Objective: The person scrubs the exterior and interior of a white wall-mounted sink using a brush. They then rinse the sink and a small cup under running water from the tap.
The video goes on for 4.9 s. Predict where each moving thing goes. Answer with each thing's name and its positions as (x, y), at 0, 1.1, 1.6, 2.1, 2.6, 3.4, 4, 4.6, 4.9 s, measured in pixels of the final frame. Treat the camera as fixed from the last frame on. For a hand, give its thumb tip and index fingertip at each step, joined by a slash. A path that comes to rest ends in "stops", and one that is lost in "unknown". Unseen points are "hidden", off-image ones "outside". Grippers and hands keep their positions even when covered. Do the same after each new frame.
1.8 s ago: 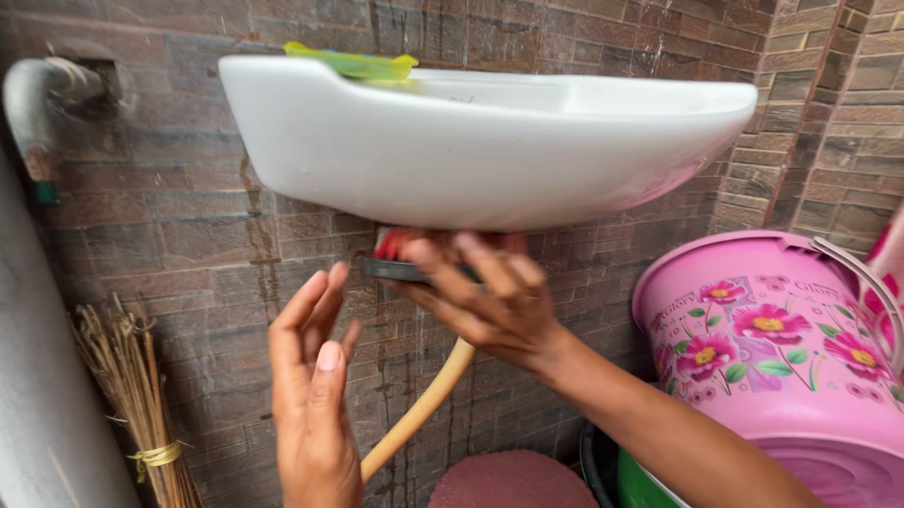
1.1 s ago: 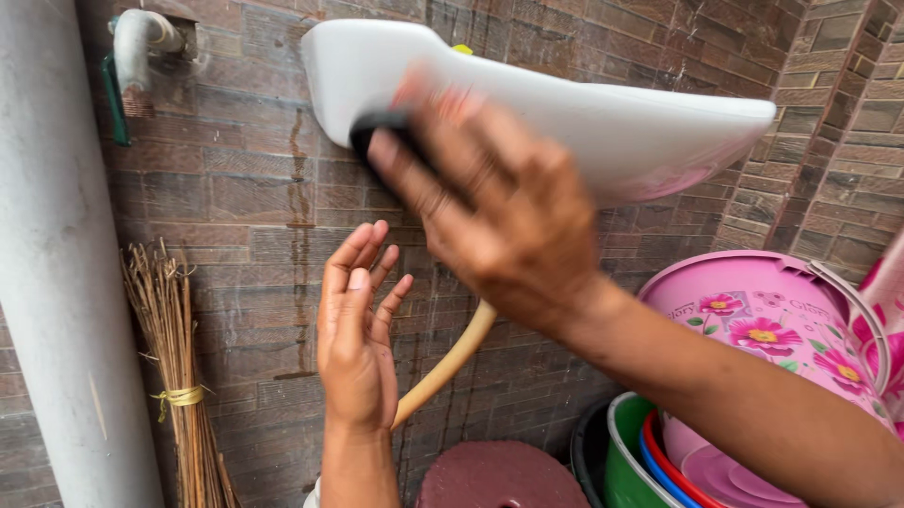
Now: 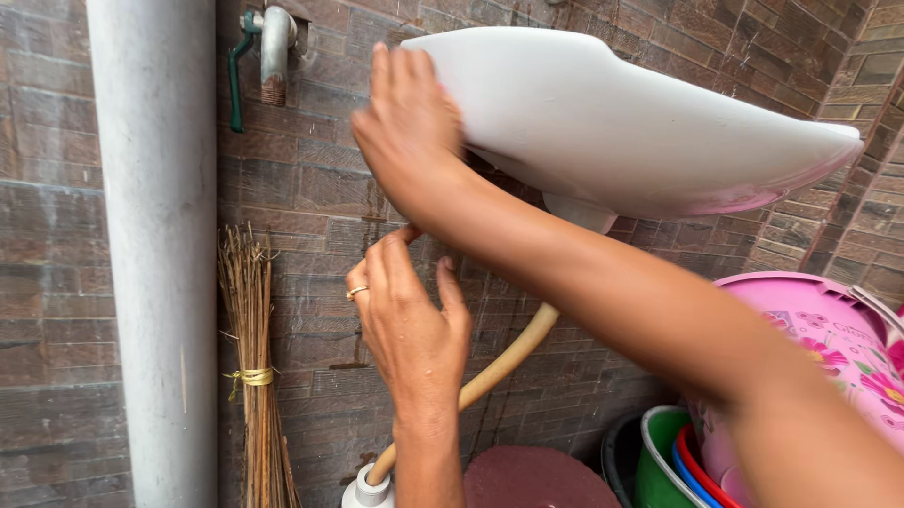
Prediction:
black scrub brush with red bristles: (441, 124) (605, 224) (634, 272) (639, 295) (607, 341) (586, 375) (601, 397) (554, 430) (504, 464)
left hand: (443, 264)/(413, 233) (549, 297)/(534, 279) (561, 333)/(560, 319) (547, 352)/(548, 343) (517, 395)/(516, 390) (443, 503)/(451, 473) (433, 480)/(433, 451) (433, 478)/(432, 458) (434, 485)/(436, 455)
right hand: (400, 131)/(403, 118) (602, 249)/(583, 229) (615, 307)/(615, 280) (639, 337)/(638, 312) (596, 386)/(585, 358) (600, 425)/(584, 382) (602, 451)/(580, 399) (571, 473)/(545, 437) (524, 481)/(497, 459)

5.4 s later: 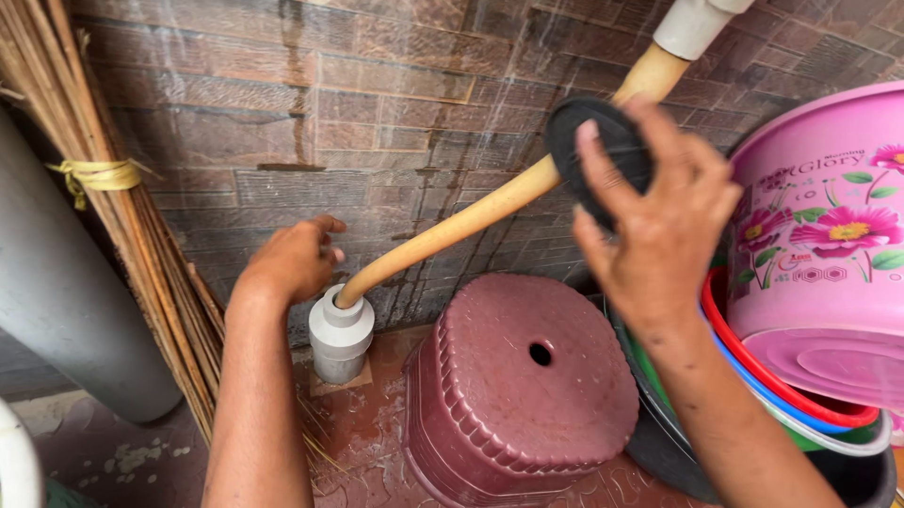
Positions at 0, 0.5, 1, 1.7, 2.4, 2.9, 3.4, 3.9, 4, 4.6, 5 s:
black scrub brush with red bristles: (602, 161) (491, 195) (419, 240) (542, 208) (484, 237) (473, 213) (418, 235) (342, 284) (347, 287) (328, 337) (365, 389)
left hand: (340, 261)/(342, 230) (400, 271)/(394, 252) (400, 260)/(393, 243) (466, 218)/(456, 198) (441, 239)/(431, 217) (332, 308)/(338, 257) (311, 322)/(312, 285) (287, 335)/(295, 297) (285, 333)/(294, 297) (283, 331)/(291, 303) (309, 331)/(320, 293)
right hand: (572, 233)/(566, 165) (504, 235)/(467, 189) (450, 262)/(406, 222) (559, 220)/(529, 194) (501, 239)/(474, 216) (468, 233)/(451, 207) (424, 285)/(404, 233) (357, 330)/(332, 282) (365, 334)/(335, 289) (356, 373)/(325, 342) (353, 409)/(373, 370)

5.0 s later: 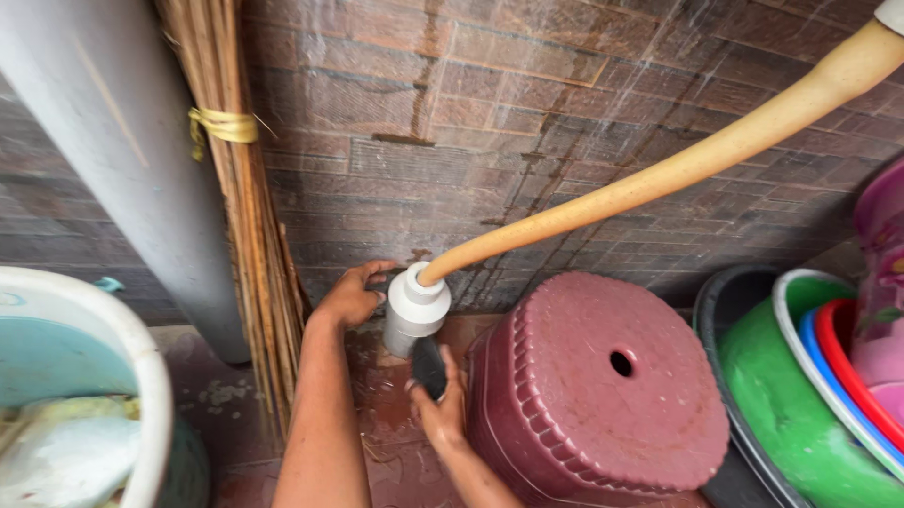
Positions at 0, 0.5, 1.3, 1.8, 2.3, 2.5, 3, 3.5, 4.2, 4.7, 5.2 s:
black scrub brush with red bristles: (428, 367) (433, 342) (426, 362) (438, 358) (467, 254) (502, 219) (520, 221) (720, 114) (689, 158) outside (747, 134)
left hand: (379, 301)/(393, 263) (421, 306)/(408, 267) (420, 308)/(412, 266) (423, 303)/(409, 264) (435, 285)/(430, 264) (436, 275)/(431, 253) (446, 272)/(443, 243) (532, 233)/(531, 198) (545, 223)/(540, 200) (546, 220)/(538, 199) (540, 227)/(529, 204)
right hand: (415, 386)/(436, 349) (455, 323)/(471, 319) (429, 340)/(433, 343) (454, 354)/(450, 343) (499, 276)/(471, 242) (538, 257)/(510, 218) (554, 250)/(522, 205) (729, 179)/(704, 112) (718, 188)/(690, 150) outside (779, 166)/(741, 136)

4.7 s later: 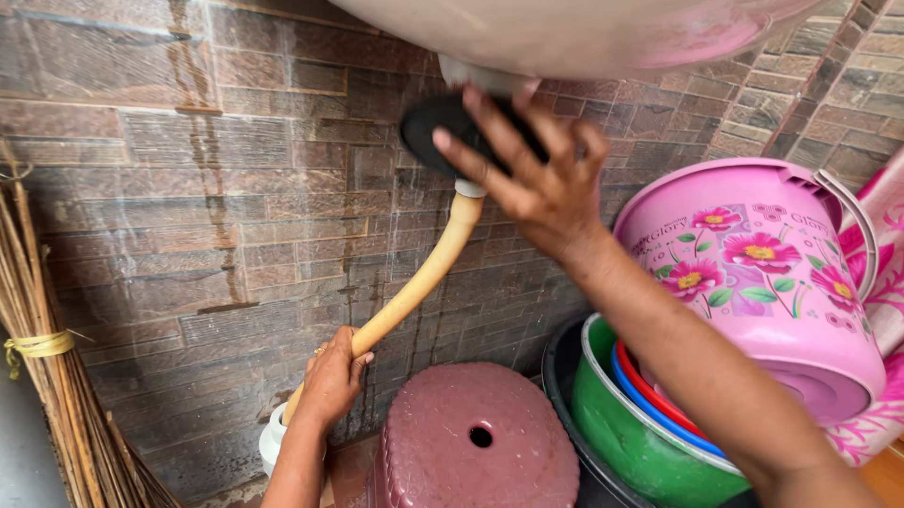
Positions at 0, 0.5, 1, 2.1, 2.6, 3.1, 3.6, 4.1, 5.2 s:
black scrub brush with red bristles: (470, 137) (412, 261) (355, 373) outside outside outside outside outside outside
left hand: (369, 352)/(358, 337) (368, 358)/(354, 343) (344, 387)/(349, 362) unknown
right hand: (482, 163)/(451, 144) (443, 273)/(402, 266) (386, 381)/(344, 364) outside outside unknown

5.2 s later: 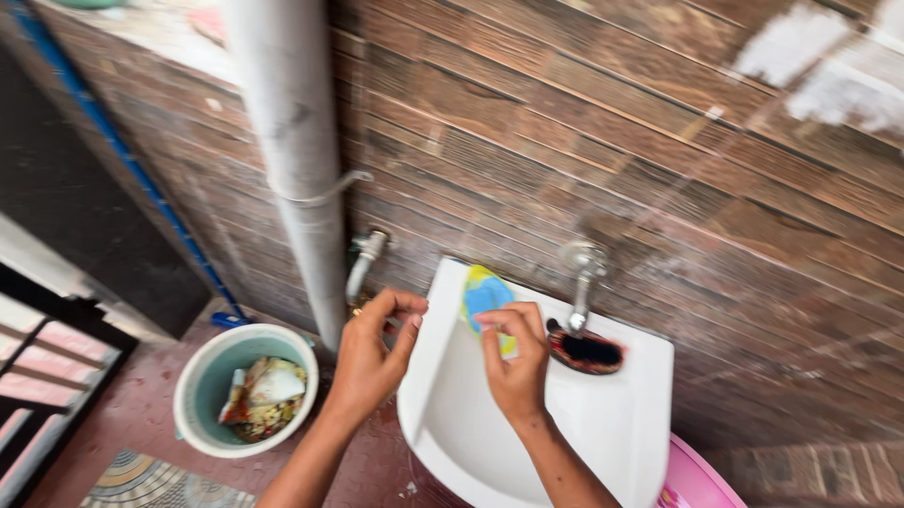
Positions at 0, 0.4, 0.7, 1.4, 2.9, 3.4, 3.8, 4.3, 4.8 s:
yellow soap dish with blue soap: (489, 305) (489, 305) (489, 305) (489, 305) (489, 305) (489, 305) (489, 305) (503, 305) (527, 374)
pale green plastic mug: hidden outside outside (136, 167) (557, 414) stops
chrome tap handle: (595, 262) (595, 262) (595, 262) (595, 262) (627, 268) (632, 269) (623, 268) stops
left hand: (415, 316)/(419, 305) (115, 105)/(74, 61) outside (110, 146)/(112, 125) (628, 296)/(648, 295) (658, 289)/(659, 286) (530, 279)/(547, 267) (496, 333)/(486, 333) (503, 369)/(506, 379)
right hand: (487, 323)/(481, 317) (139, 168)/(112, 130) (49, 88)/(24, 32) (177, 199)/(187, 106) (549, 375)/(543, 371) (556, 332)/(546, 361) (538, 361)/(538, 374) (564, 345)/(555, 343) (571, 363)/(580, 339)

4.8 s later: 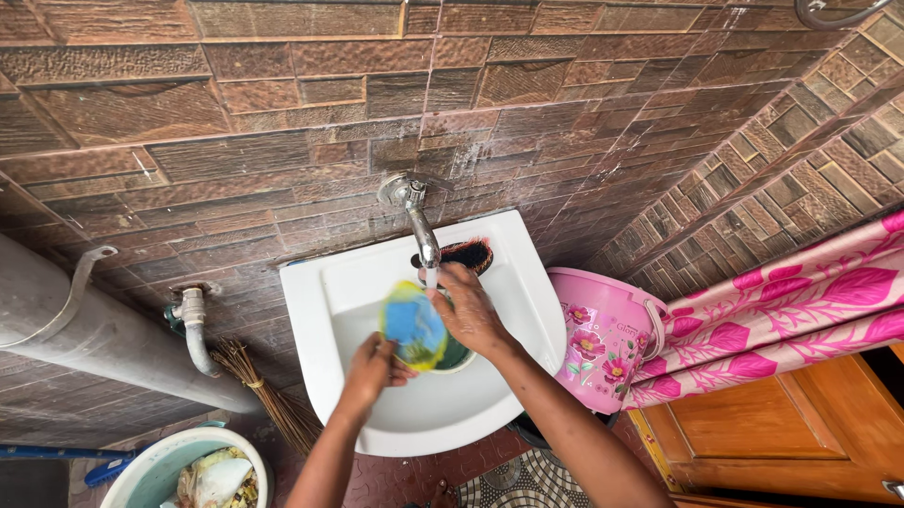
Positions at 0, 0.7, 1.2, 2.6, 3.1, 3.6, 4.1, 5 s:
yellow soap dish with blue soap: (414, 326) (458, 327) (459, 317) (430, 321) (433, 328) (452, 306) (426, 319) outside
left hand: (390, 339)/(400, 344) (430, 312)/(429, 303) (434, 295)/(437, 292) (421, 298)/(412, 297) (421, 303)/(419, 303) (441, 322)/(434, 296) (399, 297)/(400, 295) outside
right hand: (431, 293)/(425, 270) (405, 293)/(407, 306) (431, 201)/(441, 170) (461, 324)/(455, 303) (437, 335)/(444, 307) (446, 318)/(449, 289) (436, 324)/(448, 285) outside

